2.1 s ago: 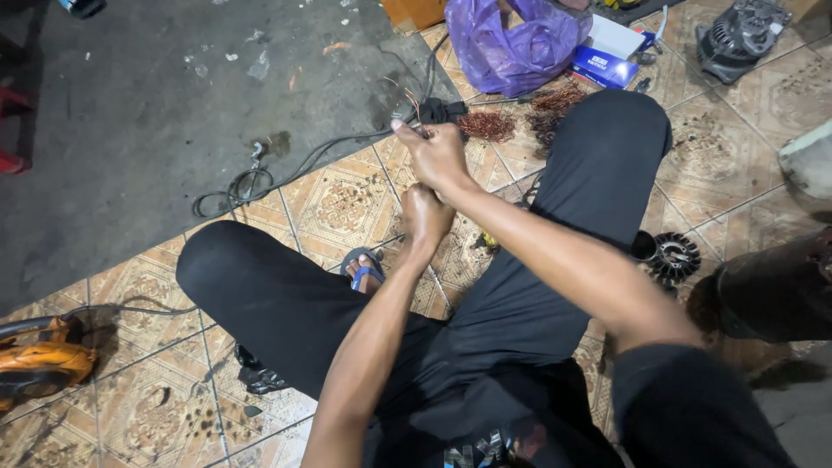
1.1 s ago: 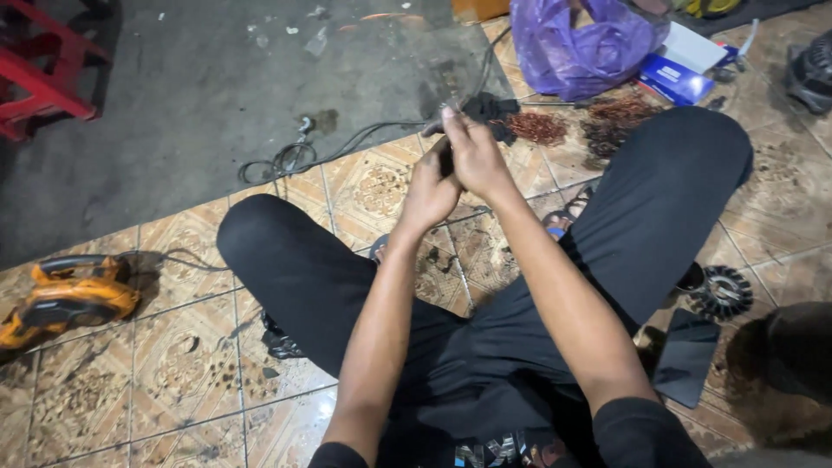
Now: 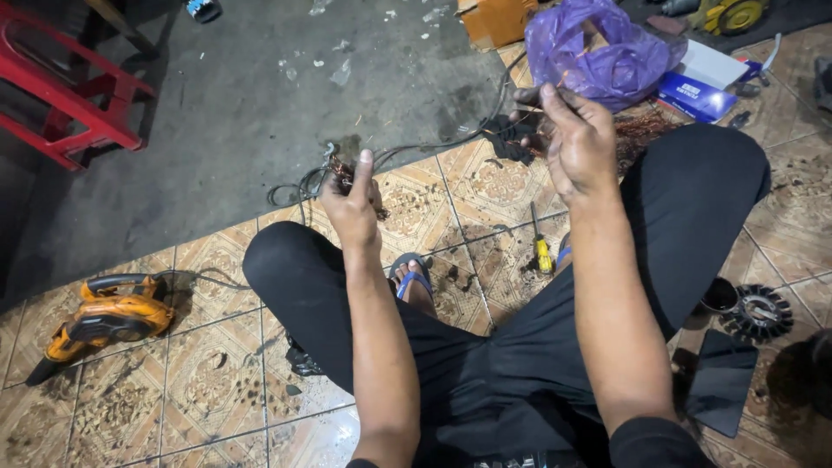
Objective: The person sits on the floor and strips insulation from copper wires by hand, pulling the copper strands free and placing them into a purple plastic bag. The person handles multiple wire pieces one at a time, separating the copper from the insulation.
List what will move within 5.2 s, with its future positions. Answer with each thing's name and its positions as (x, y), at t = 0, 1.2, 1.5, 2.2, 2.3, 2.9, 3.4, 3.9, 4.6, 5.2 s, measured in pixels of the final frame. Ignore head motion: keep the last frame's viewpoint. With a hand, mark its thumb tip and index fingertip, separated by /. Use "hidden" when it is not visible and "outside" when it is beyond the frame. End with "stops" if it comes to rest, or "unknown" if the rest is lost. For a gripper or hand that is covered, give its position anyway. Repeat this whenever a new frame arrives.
bundle of copper wires: (343, 175) (395, 167) (402, 181) (409, 176) (411, 174) (427, 188) (386, 193) (418, 175) (403, 171) (343, 206)
left hand: (367, 156)/(361, 188) (412, 156)/(398, 153) (413, 169)/(403, 176) (425, 170)/(414, 184) (428, 171)/(417, 184) (449, 184)/(432, 180) (357, 164)/(401, 185) (418, 165)/(434, 171) (375, 163)/(400, 159) (286, 195)/(303, 187)
right hand: (546, 90)/(537, 94) (595, 70)/(605, 61) (531, 100)/(562, 61) (617, 78)/(628, 75) (618, 79)/(629, 73) (458, 159)/(461, 142) (454, 166)/(449, 182) (442, 172)/(442, 156) (418, 187)/(417, 177) (410, 214)/(409, 214)

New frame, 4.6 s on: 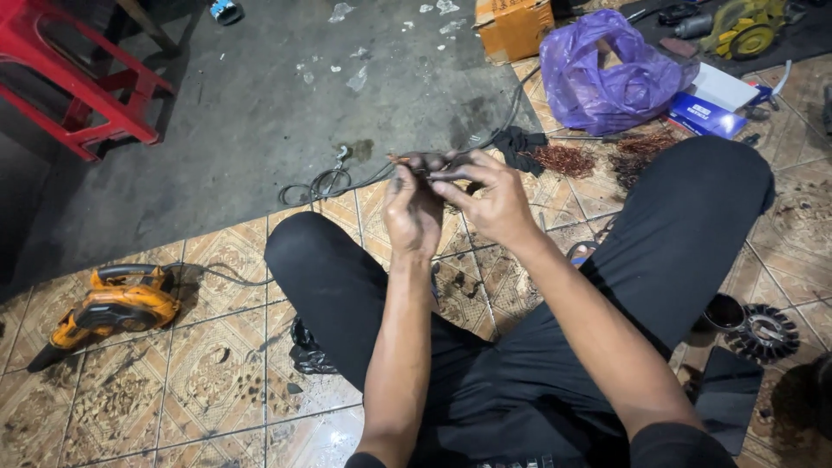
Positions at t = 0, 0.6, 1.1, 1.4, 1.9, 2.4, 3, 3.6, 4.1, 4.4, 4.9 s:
bundle of copper wires: (422, 172) (361, 204) (354, 212) (346, 212) (345, 211) (340, 202) (421, 207) (396, 195) (389, 194) (387, 197) (389, 190)
single copper wire strand: hidden hidden hidden hidden hidden hidden hidden (462, 148) (463, 150) (408, 154) hidden
left hand: (395, 163)/(420, 160) (307, 190)/(324, 183) (301, 200)/(317, 200) (292, 199)/(308, 197) (290, 200)/(305, 199) (295, 195)/(302, 198) (380, 175)/(383, 178) (358, 167)/(376, 170) (345, 166)/(368, 169) (341, 169)/(364, 171) (351, 167)/(379, 168)
right hand: (436, 187)/(436, 178) (429, 213)/(426, 213) (449, 205)/(453, 210) (476, 209)/(474, 211) (484, 209)/(475, 156) (450, 213)/(456, 191) (420, 233)/(423, 210) (439, 197)/(425, 200) (446, 192)/(435, 173) (417, 206)/(417, 195) (418, 208)/(414, 200)

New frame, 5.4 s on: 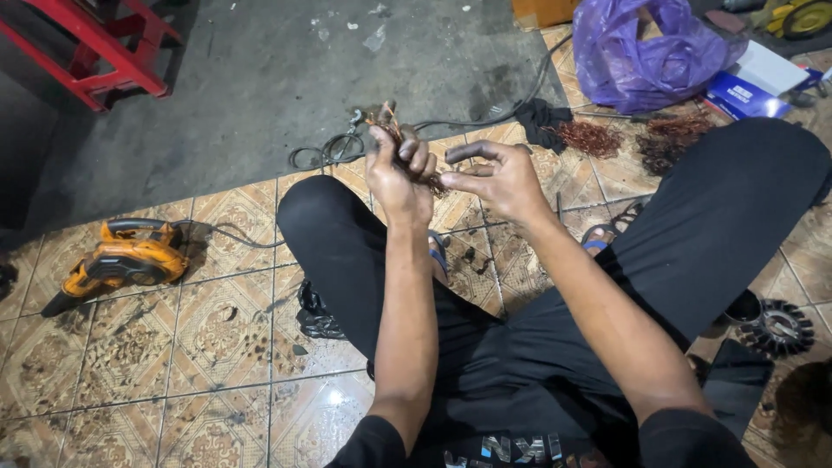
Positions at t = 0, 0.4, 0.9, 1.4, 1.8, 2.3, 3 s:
bundle of copper wires: (407, 151) (419, 148) (445, 158) (443, 157) (443, 164) (447, 177) (434, 177)
left hand: (366, 127)/(394, 134) (384, 127)/(417, 128) (410, 122)/(438, 153) (410, 120)/(438, 130) (415, 125)/(435, 144) (423, 121)/(438, 140) (376, 124)/(411, 165)
right hand: (444, 180)/(450, 156) (474, 159)/(476, 148) (460, 178)/(467, 159) (455, 170)/(465, 196) (454, 180)/(463, 208) (466, 181)/(473, 222) (455, 189)/(469, 210)

